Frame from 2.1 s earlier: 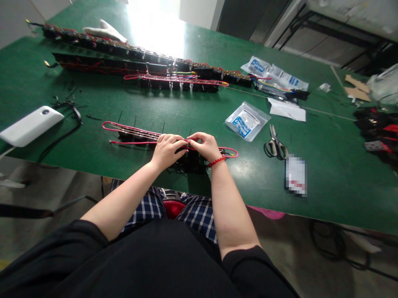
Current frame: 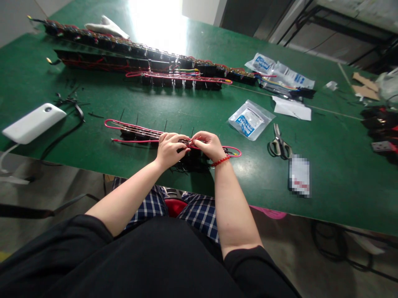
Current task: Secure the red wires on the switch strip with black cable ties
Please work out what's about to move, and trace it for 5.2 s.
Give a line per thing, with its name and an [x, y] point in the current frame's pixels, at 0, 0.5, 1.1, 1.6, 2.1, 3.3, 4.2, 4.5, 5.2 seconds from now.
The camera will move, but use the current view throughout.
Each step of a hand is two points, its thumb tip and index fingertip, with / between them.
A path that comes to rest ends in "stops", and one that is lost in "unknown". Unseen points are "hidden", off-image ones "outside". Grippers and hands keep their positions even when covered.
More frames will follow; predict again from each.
left hand: [189, 148]/[187, 150] [190, 147]/[188, 150] [190, 147]/[188, 149] [189, 145]/[188, 148] [189, 145]/[188, 146] [190, 145]/[187, 148] [189, 145]/[188, 147] [189, 146]/[190, 143] [191, 147]/[190, 147]
right hand: [194, 142]/[192, 141] [193, 142]/[192, 142] [192, 142]/[191, 143] [191, 142]/[191, 143] [188, 144]/[190, 142] [189, 144]/[193, 144] [191, 142]/[198, 140] [192, 141]/[198, 140] [195, 150]/[192, 157]

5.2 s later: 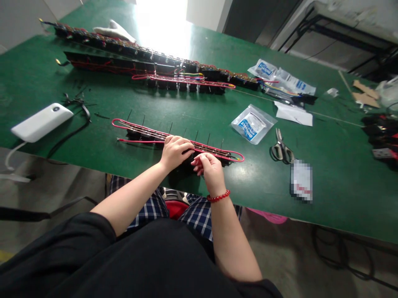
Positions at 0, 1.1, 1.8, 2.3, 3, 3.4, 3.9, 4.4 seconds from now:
right hand: [200, 152]/[196, 159] [194, 158]/[193, 160] [192, 156]/[194, 161] [193, 159]/[193, 160] [224, 161]/[232, 153] [226, 158]/[232, 145] [195, 175]/[208, 159] [188, 165]/[201, 155]

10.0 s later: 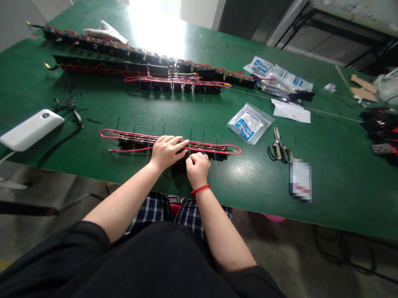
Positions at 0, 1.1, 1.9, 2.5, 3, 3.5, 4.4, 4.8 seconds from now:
left hand: [186, 149]/[188, 142] [183, 147]/[186, 141] [184, 148]/[185, 142] [184, 149]/[185, 142] [185, 148]/[185, 141] [181, 144]/[183, 141] [168, 146]/[171, 142] [167, 147]/[171, 142]

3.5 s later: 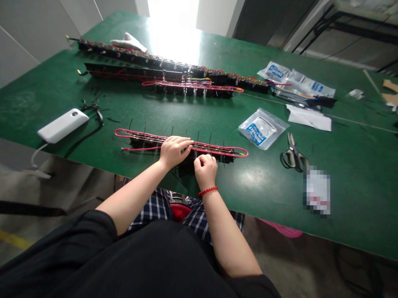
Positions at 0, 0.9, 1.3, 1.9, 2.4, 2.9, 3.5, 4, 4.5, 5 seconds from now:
black switch strip with looped red wires: [179, 147] [179, 147] [179, 146] [179, 146] [179, 146] [178, 146] [185, 145] [188, 145] stops
left hand: [191, 145]/[193, 143] [178, 147]/[181, 143] [177, 147]/[181, 143] [176, 146]/[181, 143] [175, 147]/[181, 147] [174, 147]/[181, 147] [173, 147]/[179, 146] [174, 148]/[180, 144] [171, 147]/[179, 144] [172, 146]/[179, 147]
right hand: [198, 159]/[197, 165] [198, 159]/[196, 165] [201, 158]/[198, 164] [228, 156]/[225, 155] [222, 156]/[223, 149] [224, 156]/[223, 149] [230, 157]/[230, 150] [233, 157]/[233, 150] stops

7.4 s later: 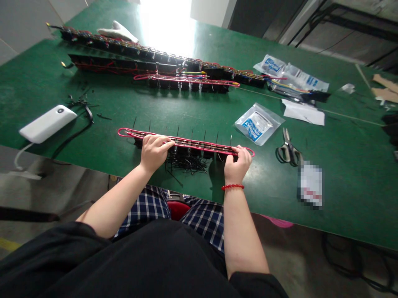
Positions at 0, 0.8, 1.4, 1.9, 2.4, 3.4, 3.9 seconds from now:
left hand: [168, 144]/[176, 145] [166, 145]/[173, 146] [167, 145]/[174, 146] [166, 145]/[174, 142] [164, 171]/[165, 169] stops

